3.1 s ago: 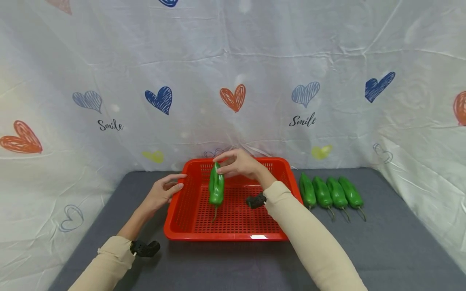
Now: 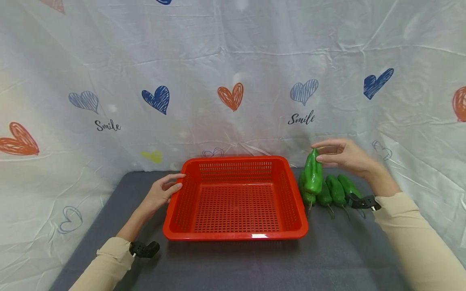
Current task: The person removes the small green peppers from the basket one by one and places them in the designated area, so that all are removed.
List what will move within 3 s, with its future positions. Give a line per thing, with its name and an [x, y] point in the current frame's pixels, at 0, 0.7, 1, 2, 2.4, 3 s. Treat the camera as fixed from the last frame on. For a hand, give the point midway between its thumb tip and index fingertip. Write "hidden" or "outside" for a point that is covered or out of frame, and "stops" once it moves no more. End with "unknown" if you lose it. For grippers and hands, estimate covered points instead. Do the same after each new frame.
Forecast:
small green pepper: [313, 174] [343, 182] [352, 183] [371, 186] [369, 185] [367, 186]
right hand: [313, 154] [344, 162] [354, 164] [369, 170] stops

